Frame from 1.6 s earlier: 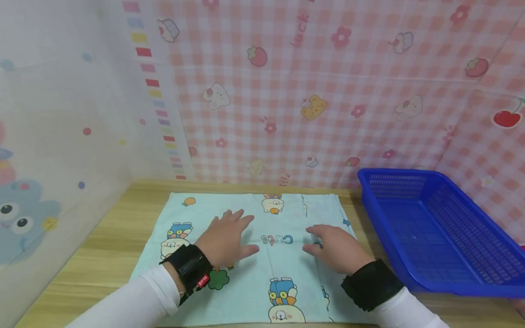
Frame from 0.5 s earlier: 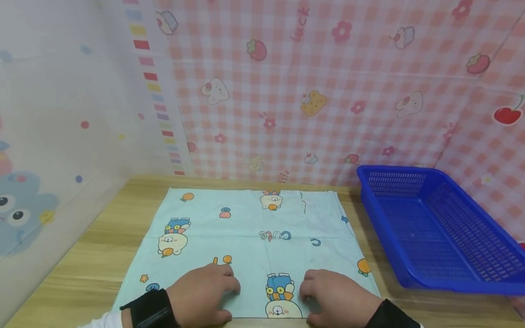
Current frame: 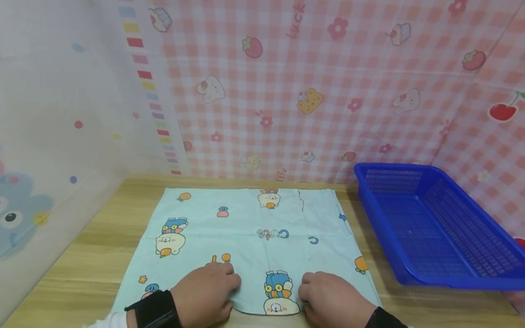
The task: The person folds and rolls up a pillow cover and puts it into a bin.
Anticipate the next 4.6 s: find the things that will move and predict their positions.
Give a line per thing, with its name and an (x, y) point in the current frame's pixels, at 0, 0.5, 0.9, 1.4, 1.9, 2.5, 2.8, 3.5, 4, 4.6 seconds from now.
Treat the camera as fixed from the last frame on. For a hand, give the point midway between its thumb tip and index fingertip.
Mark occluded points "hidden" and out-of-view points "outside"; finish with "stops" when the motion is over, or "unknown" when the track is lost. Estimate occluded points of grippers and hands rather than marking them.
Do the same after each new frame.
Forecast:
left hand: (235, 292) (244, 295) (243, 281) (237, 277) (195, 288) (150, 278) (140, 275) (138, 250) (129, 246) (123, 242)
right hand: (302, 303) (305, 296) (293, 304) (301, 292) (335, 293) (359, 289) (361, 291) (361, 274) (363, 273) (361, 268)

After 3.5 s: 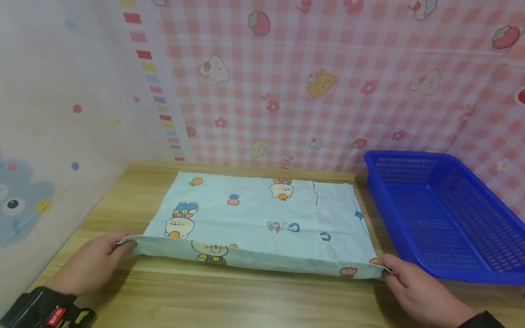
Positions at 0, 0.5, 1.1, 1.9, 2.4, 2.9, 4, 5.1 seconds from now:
light blue cartoon-print pillow cover: (260, 230) (258, 236) (254, 243) (248, 249) (244, 247) stops
left hand: (144, 238) (135, 235) (129, 231) (118, 228) (113, 221) (118, 212) (137, 196) (143, 200)
right hand: (369, 266) (371, 265) (370, 260) (369, 249) (367, 232) (365, 219) (355, 208) (346, 213)

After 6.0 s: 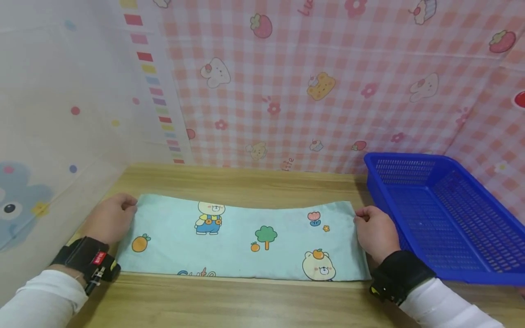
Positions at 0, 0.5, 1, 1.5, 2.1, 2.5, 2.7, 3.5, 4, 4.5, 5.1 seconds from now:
light blue cartoon-print pillow cover: (245, 242) (245, 242) (245, 242) (246, 240) (248, 238) (250, 235) (251, 235) (255, 232) (257, 232) stops
left hand: (140, 202) (162, 216) (167, 239) (168, 241) (173, 243) (178, 246) (179, 248) (188, 257) (189, 255) (187, 252) (177, 234)
right hand: (351, 213) (331, 235) (321, 252) (317, 253) (306, 258) (308, 246) (307, 245) (309, 237) (300, 241) (302, 238) (297, 233)

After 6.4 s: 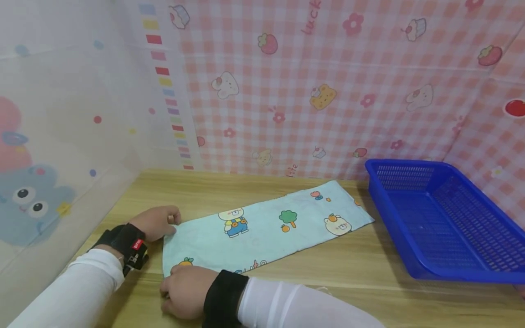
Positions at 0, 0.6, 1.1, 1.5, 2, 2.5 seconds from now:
right hand: (165, 297) (169, 291) (175, 288) (180, 293) (174, 292) (178, 287)

